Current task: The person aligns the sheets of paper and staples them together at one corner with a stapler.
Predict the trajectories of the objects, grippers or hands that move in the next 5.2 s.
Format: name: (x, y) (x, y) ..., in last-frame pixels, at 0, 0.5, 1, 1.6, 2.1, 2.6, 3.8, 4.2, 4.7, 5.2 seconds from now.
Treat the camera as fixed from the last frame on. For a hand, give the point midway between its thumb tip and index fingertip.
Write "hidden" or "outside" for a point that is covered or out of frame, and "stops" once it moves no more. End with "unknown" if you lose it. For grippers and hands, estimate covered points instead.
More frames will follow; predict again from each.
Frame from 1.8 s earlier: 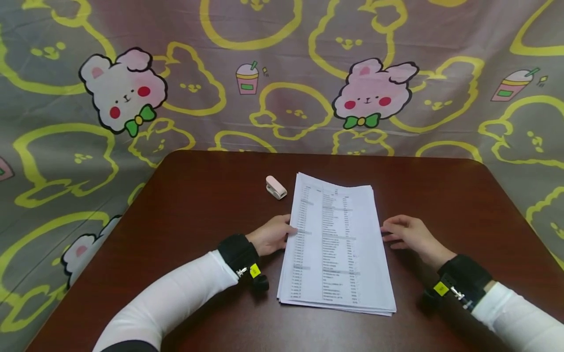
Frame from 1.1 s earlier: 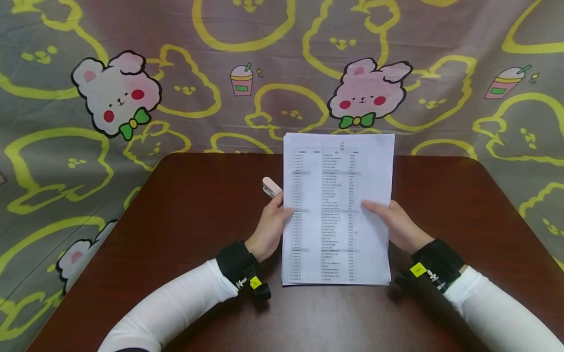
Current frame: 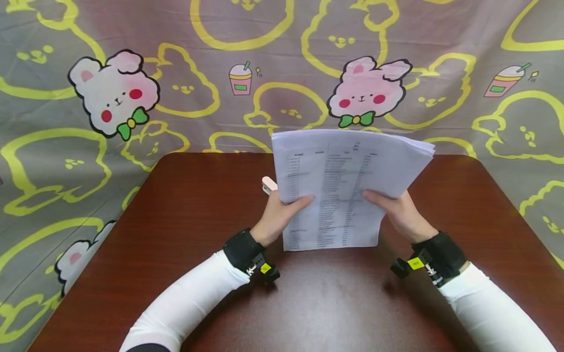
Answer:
stack of printed paper sheets: (340, 189) (339, 183) (337, 183) (337, 182) (339, 181) (339, 182) (344, 202) (356, 209) (363, 212) (362, 213)
left hand: (299, 189) (297, 182) (286, 130) (295, 166) (298, 186) (299, 191) (297, 193) (269, 188) (263, 192) (258, 188)
right hand: (348, 182) (344, 185) (343, 185) (342, 186) (342, 185) (342, 188) (349, 191) (362, 197) (368, 202) (367, 201)

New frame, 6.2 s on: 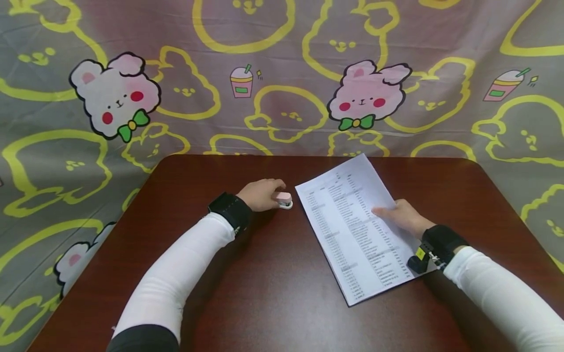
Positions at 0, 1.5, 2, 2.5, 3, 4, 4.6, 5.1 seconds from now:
stack of printed paper sheets: (357, 227) (351, 234) stops
left hand: (272, 196) (274, 201) (271, 201) (278, 195) (282, 179) stops
right hand: (358, 208) (348, 210) stops

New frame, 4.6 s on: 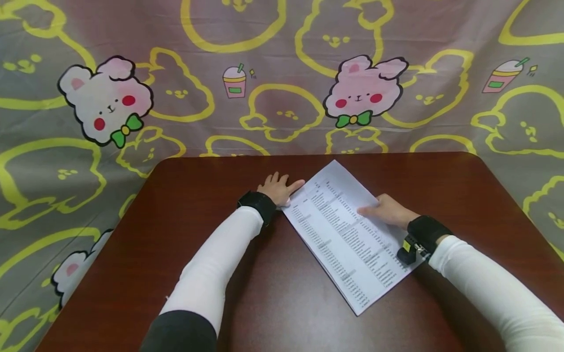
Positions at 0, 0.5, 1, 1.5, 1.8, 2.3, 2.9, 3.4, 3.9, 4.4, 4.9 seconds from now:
left hand: (282, 178) (282, 179) (281, 178) (282, 178) (282, 178) (283, 178) (282, 179) (281, 182) (282, 195) (272, 202) (269, 201)

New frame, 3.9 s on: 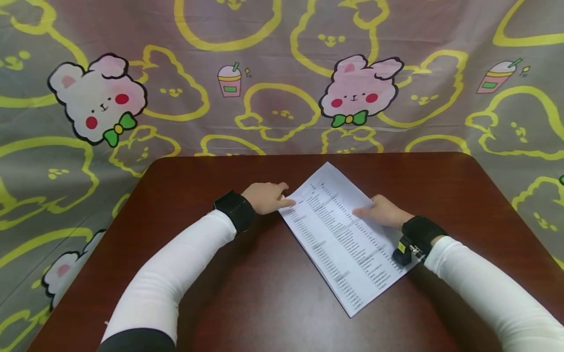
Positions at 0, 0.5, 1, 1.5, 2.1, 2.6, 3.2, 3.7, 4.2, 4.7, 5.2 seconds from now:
stack of printed paper sheets: (342, 235) (340, 235) (339, 236) (339, 236) (339, 233) (339, 230) (342, 227) (342, 226) (334, 226) (329, 225) (325, 230)
small pink stapler: (280, 199) (276, 200) (272, 201) (275, 201) (272, 202) (261, 203) (248, 203) stops
left hand: (278, 195) (268, 202) (264, 201) (265, 203) (264, 203) (253, 200) (238, 198) (244, 192) (275, 200) (278, 208) (274, 207)

